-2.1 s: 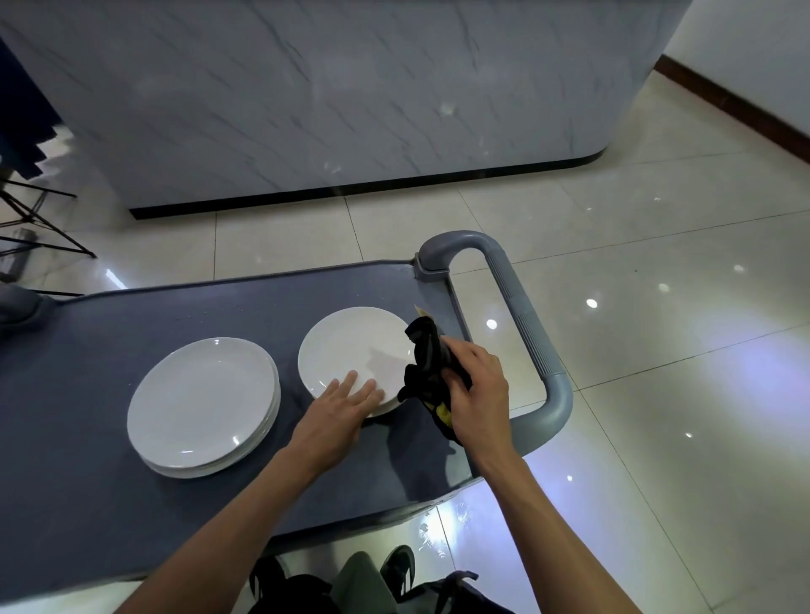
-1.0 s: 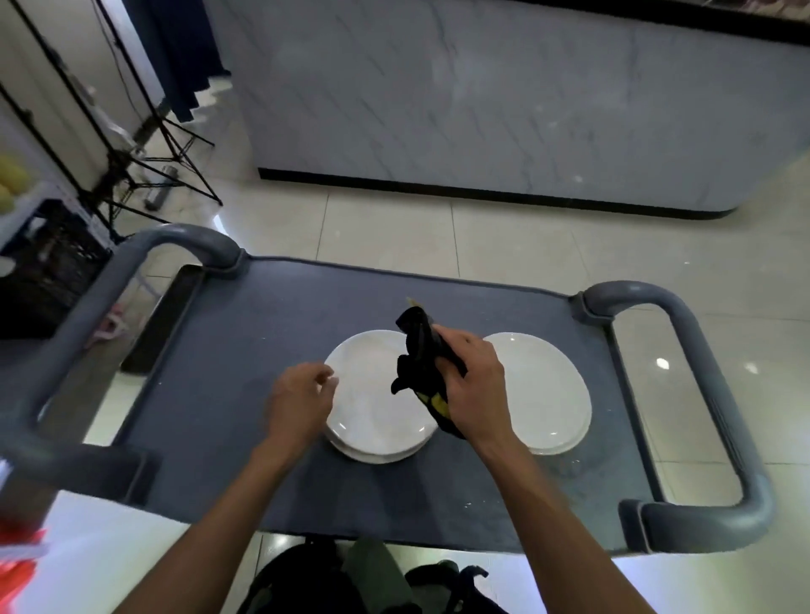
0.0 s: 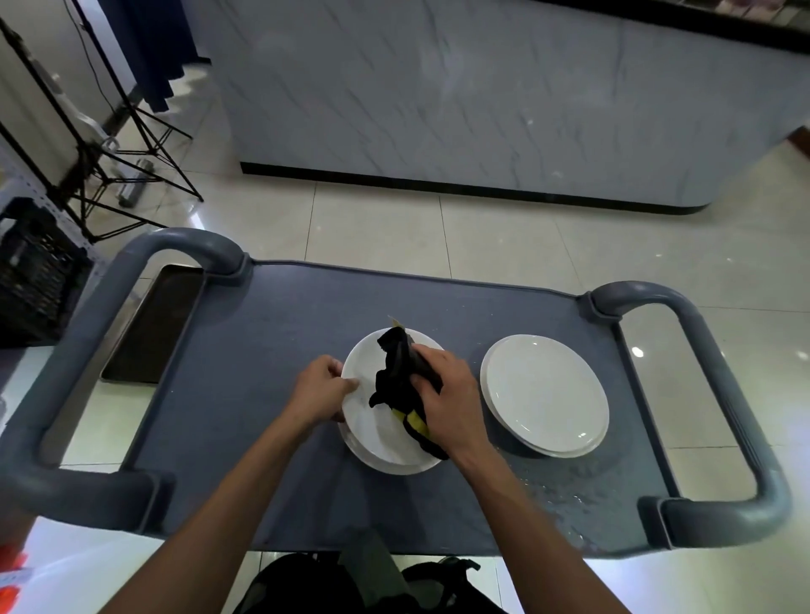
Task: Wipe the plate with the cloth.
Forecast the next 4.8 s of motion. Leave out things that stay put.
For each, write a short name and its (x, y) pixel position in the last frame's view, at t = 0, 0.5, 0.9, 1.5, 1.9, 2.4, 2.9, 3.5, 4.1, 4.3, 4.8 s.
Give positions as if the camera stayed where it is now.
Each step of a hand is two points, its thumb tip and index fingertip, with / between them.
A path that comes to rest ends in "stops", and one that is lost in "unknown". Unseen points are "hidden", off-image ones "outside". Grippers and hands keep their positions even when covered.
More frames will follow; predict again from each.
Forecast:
black and yellow cloth: (401, 384) (385, 397) (398, 391) (426, 302) (425, 331) (368, 362) (431, 309) (373, 334) (384, 354) (389, 323) (417, 286)
white round plate: (394, 396) (399, 392) (415, 389) (410, 359) (388, 319) (376, 306) (396, 336) (397, 337) (399, 325) (410, 327) (408, 343)
left hand: (353, 381)/(345, 380) (353, 397)/(369, 372) (372, 400)/(390, 372) (365, 374)/(379, 342) (342, 344)/(348, 314) (333, 334)/(337, 304) (350, 354)/(360, 324) (348, 358)/(359, 323) (353, 345)/(356, 297) (364, 347)/(372, 296) (364, 362)/(371, 305)
right hand: (419, 377)/(409, 347) (406, 413)/(404, 374) (421, 401)/(411, 371) (450, 312)/(444, 281) (450, 347)/(441, 312) (393, 376)/(382, 344) (458, 315)/(447, 287) (398, 342)/(377, 313) (411, 363)/(397, 333) (418, 326)/(405, 296) (445, 286)/(438, 256)

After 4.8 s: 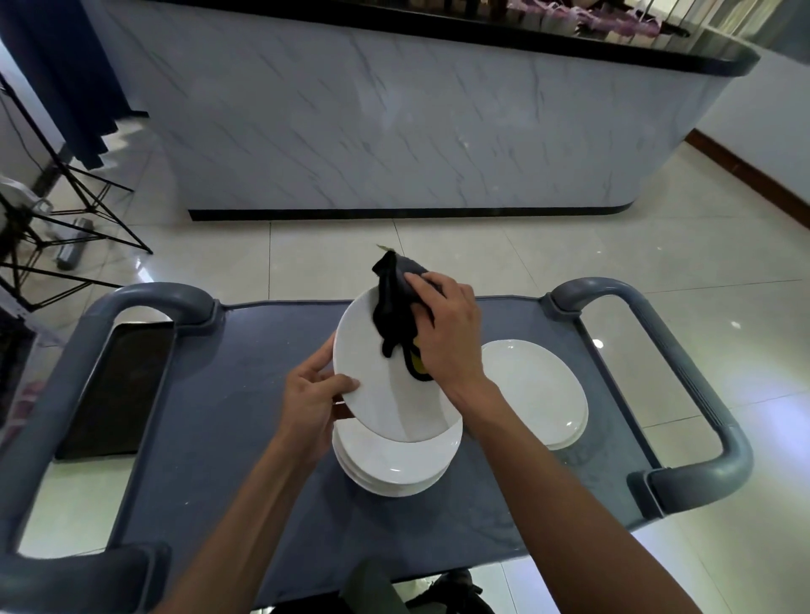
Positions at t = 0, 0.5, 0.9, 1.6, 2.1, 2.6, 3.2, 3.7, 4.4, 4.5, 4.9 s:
black and yellow cloth: (397, 308) (409, 357) (355, 380) (439, 318) (445, 335) (452, 342) (471, 335) (449, 372) (453, 399) (450, 396) (434, 380)
white round plate: (396, 363) (378, 331) (373, 321) (388, 343) (381, 346) (390, 354) (407, 350) (391, 370) (388, 354) (382, 348) (380, 345)
left hand: (357, 388)/(357, 332) (342, 368)/(335, 320) (333, 369)/(333, 320) (343, 381)/(340, 328) (335, 378)/(336, 324) (345, 379)/(352, 352) (333, 369)/(350, 382) (359, 366)/(376, 379) (346, 370)/(356, 356) (341, 367)/(350, 352) (348, 371)/(353, 351)
right hand: (424, 305)/(413, 278) (434, 363)/(421, 332) (384, 378)/(366, 353) (458, 314)/(458, 283) (444, 329)/(449, 285) (454, 342)/(459, 304) (479, 353)/(484, 315) (470, 375)/(466, 350) (473, 391)/(463, 356) (471, 394)/(464, 350) (448, 380)/(445, 347)

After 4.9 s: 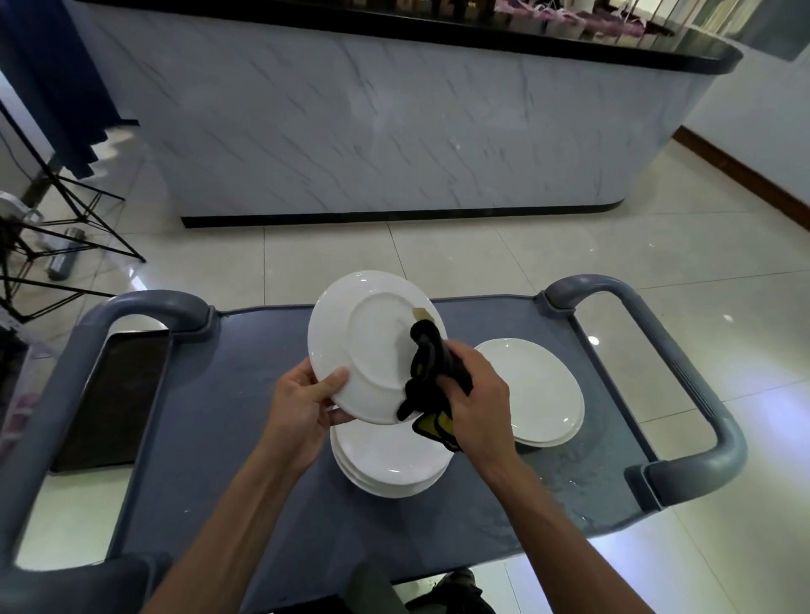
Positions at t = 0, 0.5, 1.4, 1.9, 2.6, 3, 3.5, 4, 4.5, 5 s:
black and yellow cloth: (430, 380) (401, 346) (414, 315) (424, 339) (388, 363) (433, 332) (387, 317) (380, 318) (440, 326) (382, 355)
white round plate: (376, 347) (396, 367) (391, 356) (366, 334) (361, 328) (376, 338) (395, 369) (389, 370) (376, 344) (364, 320)
left hand: (345, 373)/(349, 354) (378, 387)/(384, 372) (365, 378)/(369, 360) (337, 354)/(343, 338) (335, 348)/(339, 331) (341, 360)/(352, 346) (377, 379)/(378, 364) (364, 380)/(372, 363) (336, 361)/(345, 347) (334, 338)/(340, 322)
right hand: (444, 380)/(440, 347) (419, 343)/(413, 307) (420, 290)/(426, 271) (435, 327)/(440, 291) (408, 362)/(412, 327) (450, 323)/(450, 290) (410, 308)/(399, 275) (401, 306)/(386, 276) (450, 303)/(444, 276) (403, 349)/(401, 316)

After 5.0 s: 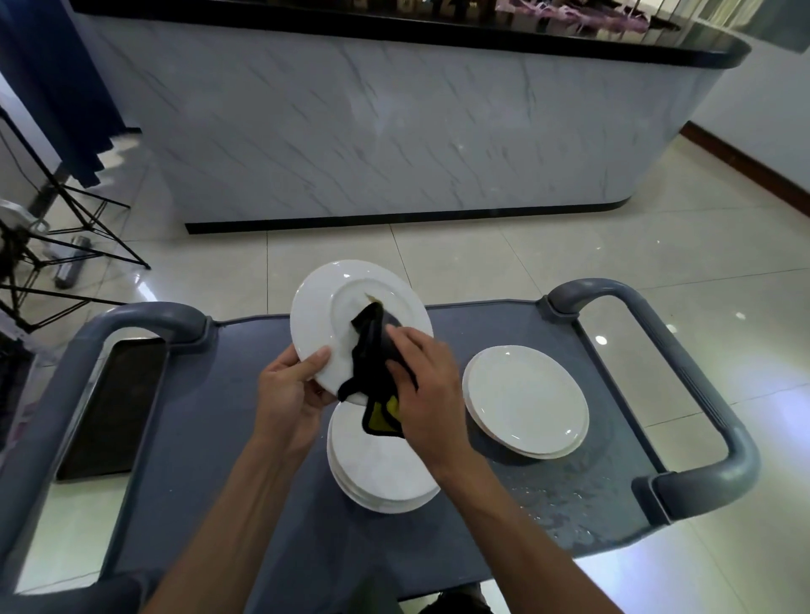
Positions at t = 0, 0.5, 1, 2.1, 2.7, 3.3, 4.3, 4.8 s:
black and yellow cloth: (376, 368) (410, 376) (543, 370) (649, 401) (633, 415) (616, 419) (406, 417) (387, 426)
white round plate: (359, 332) (363, 344) (469, 347) (530, 392) stops
left hand: (326, 353)/(332, 335) (330, 358)/(335, 343) (455, 350)/(463, 340) (537, 423)/(558, 404) (541, 458)/(556, 432) (559, 453)/(557, 450) (338, 432)/(335, 426) (351, 429)/(337, 420)
right hand: (397, 362)/(396, 329) (436, 367)/(424, 337) (566, 367)/(556, 339) (667, 399)/(662, 370) (651, 417)/(644, 385) (633, 419)/(625, 388) (420, 406)/(405, 378) (391, 411)/(390, 383)

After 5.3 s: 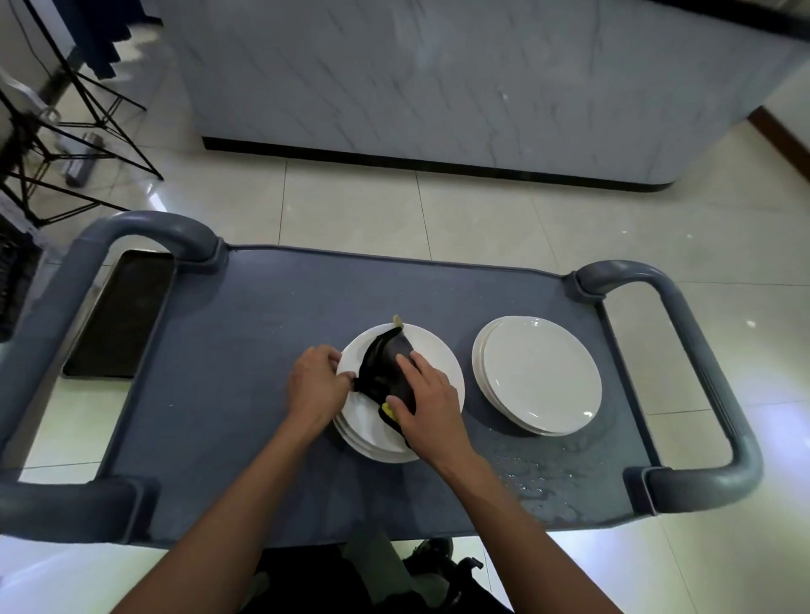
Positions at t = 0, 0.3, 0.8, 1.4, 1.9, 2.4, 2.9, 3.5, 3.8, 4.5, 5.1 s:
black and yellow cloth: (383, 371) (386, 369) (385, 366) (390, 328) (437, 314) (382, 349) (418, 343) (410, 295) (377, 321) (443, 300) (377, 360)
white round plate: (400, 386) (401, 383) (402, 384) (407, 377) (398, 336) (395, 317) (390, 320) (406, 343) (413, 341) (407, 331) (394, 313)
left hand: (354, 374)/(345, 365) (354, 367)/(345, 359) (357, 378)/(374, 359) (356, 386)/(381, 361) (352, 362)/(367, 330) (352, 345)/(363, 316) (346, 346)/(355, 315) (365, 364)/(383, 331) (365, 365)/(385, 329) (363, 363)/(375, 327) (348, 356)/(359, 317)
right hand: (391, 396)/(400, 355) (392, 394)/(405, 350) (401, 398)/(401, 355) (411, 342)/(404, 305) (459, 328)/(455, 295) (404, 363)/(394, 327) (438, 351)/(432, 318) (432, 302)/(421, 269) (400, 330)/(386, 300) (466, 303)/(463, 270) (402, 368)/(391, 335)

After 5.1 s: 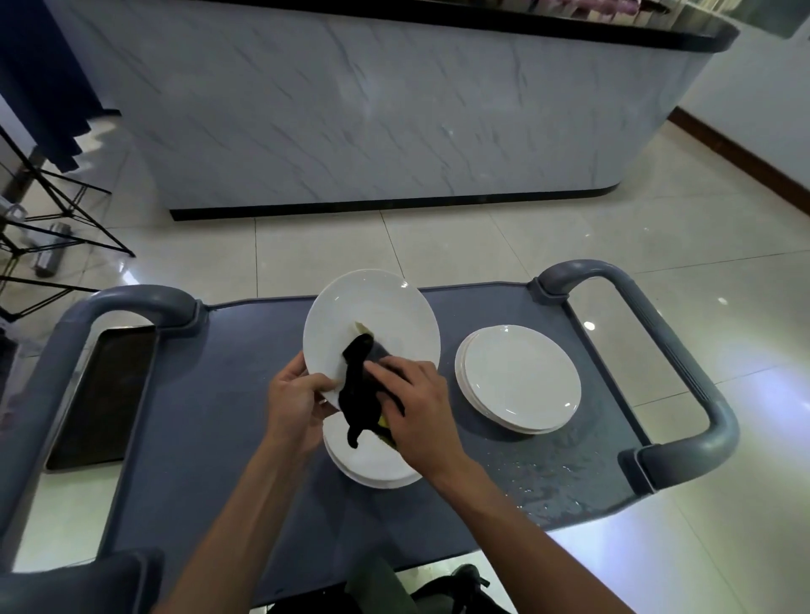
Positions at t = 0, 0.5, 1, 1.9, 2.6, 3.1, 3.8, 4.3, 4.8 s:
black and yellow cloth: (362, 387) (414, 334) (427, 323) (439, 336) (437, 353) (438, 373) (407, 340) (375, 328) (370, 337)
white round plate: (371, 341) (374, 343) (375, 349) (381, 349) (379, 356) (372, 346) (362, 345) (369, 348) (393, 364)
left hand: (334, 389)/(338, 350) (336, 388)/(343, 354) (333, 390)/(343, 353) (333, 377)/(346, 346) (337, 340)/(368, 366) (330, 359)/(341, 352) (343, 365)/(344, 348) (351, 368)/(353, 347) (373, 374)/(377, 357)
right hand: (387, 391)/(371, 362) (434, 336)/(429, 306) (436, 314)/(436, 276) (426, 336)/(442, 305) (452, 362)/(445, 328) (442, 372)/(436, 335) (397, 329)/(411, 285) (392, 349)/(396, 303) (398, 341)/(387, 304)

